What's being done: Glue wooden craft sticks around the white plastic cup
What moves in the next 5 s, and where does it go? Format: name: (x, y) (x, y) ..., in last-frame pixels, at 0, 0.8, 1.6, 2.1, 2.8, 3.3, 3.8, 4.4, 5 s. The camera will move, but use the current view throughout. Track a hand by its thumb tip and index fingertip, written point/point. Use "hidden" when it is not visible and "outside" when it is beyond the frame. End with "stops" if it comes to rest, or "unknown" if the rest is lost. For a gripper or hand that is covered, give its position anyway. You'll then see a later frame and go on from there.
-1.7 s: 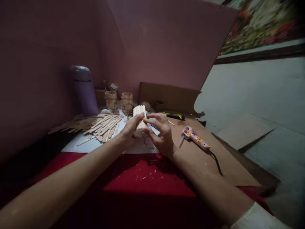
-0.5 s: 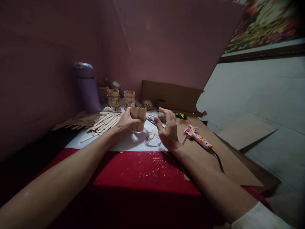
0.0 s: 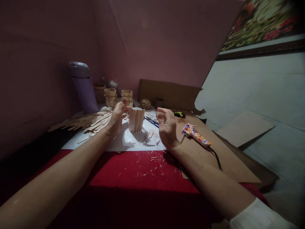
wooden craft stick: hidden hidden hidden hidden hidden (106, 109) (119, 82) (157, 123) (154, 132)
small bunch of wooden craft sticks: hidden hidden hidden hidden hidden (105, 110) (127, 80) (167, 124) (160, 131)
left hand: (126, 98)/(129, 105) (121, 91)/(118, 94) (102, 114)/(101, 115) (91, 116)/(92, 115) (104, 117)/(98, 117) (99, 115)/(101, 116) (121, 91)/(123, 96) (154, 130)/(157, 130) (147, 133)/(149, 137)
right hand: (159, 113)/(156, 110) (166, 116)/(166, 119) (161, 117)/(161, 121) (159, 118)/(160, 122) (159, 119)/(159, 122) (159, 118)/(159, 122) (160, 117)/(161, 120) (165, 120)/(162, 122) (159, 128)/(157, 129)

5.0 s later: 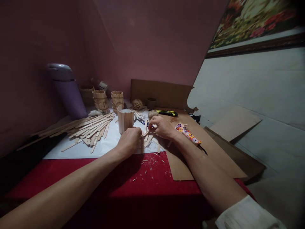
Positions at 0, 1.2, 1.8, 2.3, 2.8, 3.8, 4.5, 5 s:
wooden craft stick: (145, 134) (146, 124) (144, 125) (149, 122) (157, 118) (147, 126) stops
left hand: (138, 136)/(140, 139) (144, 133)/(146, 132) (142, 133)/(145, 133) (142, 130)/(144, 134) unknown
right hand: (150, 129)/(149, 130) (149, 112)/(152, 116) (146, 114)/(149, 122) (153, 110)/(155, 118) (164, 103)/(165, 112) (145, 114)/(150, 123) (146, 120)/(147, 125) (145, 122)/(147, 123)

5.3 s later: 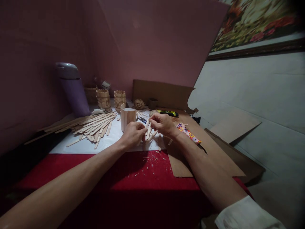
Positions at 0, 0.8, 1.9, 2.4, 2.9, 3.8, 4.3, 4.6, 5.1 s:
left hand: (147, 130)/(146, 135) (147, 130)/(146, 135) (147, 129)/(146, 134) (147, 129)/(146, 133) (149, 126)/(146, 130) (147, 124)/(146, 129) (146, 126)/(146, 130) stops
right hand: (150, 121)/(150, 125) (149, 121)/(150, 123) (149, 120)/(149, 122) (149, 121)/(150, 122) (149, 116)/(147, 118) (148, 127)/(151, 130) (148, 128)/(151, 130) stops

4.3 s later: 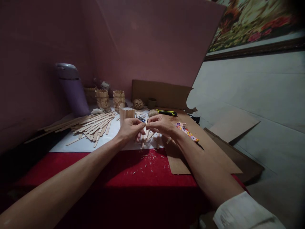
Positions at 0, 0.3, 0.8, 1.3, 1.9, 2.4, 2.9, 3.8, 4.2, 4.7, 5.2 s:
wooden craft stick: (146, 124) (145, 125) (146, 125) (146, 125) (146, 126) (146, 126) (146, 125) (143, 120) stops
left hand: (144, 125)/(145, 128) (144, 125)/(144, 129) (145, 126)/(145, 130) (146, 127)/(146, 128) (146, 126)/(146, 129) (146, 126)/(145, 129) (147, 127)/(146, 127) (144, 123)/(143, 122) (144, 121)/(142, 121) (142, 121)/(141, 123) (142, 120)/(141, 124)
right hand: (146, 127)/(149, 129) (146, 128)/(149, 130) (146, 128)/(148, 131) (148, 127)/(151, 130) (147, 128)/(150, 131) (148, 128)/(150, 131) (150, 127)/(151, 130) (143, 121)/(146, 126) (143, 122)/(145, 127) (141, 119)/(145, 127) (142, 119)/(144, 127)

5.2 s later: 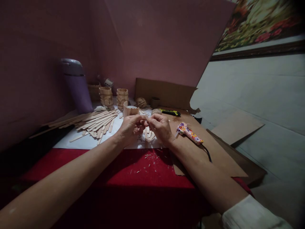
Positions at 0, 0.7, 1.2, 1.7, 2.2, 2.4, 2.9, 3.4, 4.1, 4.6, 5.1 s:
wooden craft stick: (146, 118) (145, 118) (144, 116) (144, 117) (143, 118) (143, 113) (144, 118) (142, 117) (144, 114) (143, 113) (148, 108)
left hand: (146, 118)/(145, 122) (146, 119)/(144, 120) (147, 116)/(143, 120) (145, 116)/(141, 119) (144, 115)/(141, 117) (146, 115)/(142, 119) (144, 119)/(141, 121) (143, 120)/(139, 121) (152, 118)/(145, 122) (144, 119)/(145, 124) (143, 114)/(143, 119)
right hand: (146, 118)/(149, 125) (145, 118)/(147, 124) (144, 116)/(146, 124) (141, 119)/(145, 124) (142, 123)/(146, 126) (142, 123)/(147, 126) (143, 123)/(145, 130) (144, 124)/(143, 127) (147, 120)/(146, 128) (147, 121)/(146, 129) (151, 113)/(150, 119)

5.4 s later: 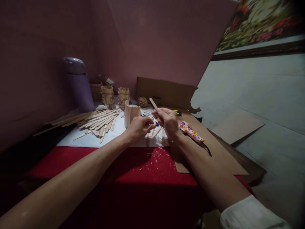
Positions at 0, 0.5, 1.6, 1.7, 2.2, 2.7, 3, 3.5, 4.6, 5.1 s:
wooden craft stick: (155, 106) (147, 110) (147, 111) (148, 111) (147, 111) (154, 109) (151, 113) (147, 107) (155, 107) (153, 104)
left hand: (153, 126)/(154, 128) (154, 111)/(147, 117) (150, 115)/(147, 115) (150, 116)/(148, 115) (151, 113)/(147, 117) (149, 107)/(146, 118) (153, 112)/(151, 116) (157, 110)/(147, 119) (157, 120)/(154, 130) (148, 112)/(146, 123)
right hand: (157, 107)/(154, 115) (149, 112)/(150, 123) (150, 115)/(150, 125) (150, 114)/(149, 125) (151, 113)/(150, 124) (154, 112)/(152, 121) (148, 119)/(151, 127) (150, 114)/(152, 126) (154, 109)/(153, 117) (155, 117)/(154, 119)

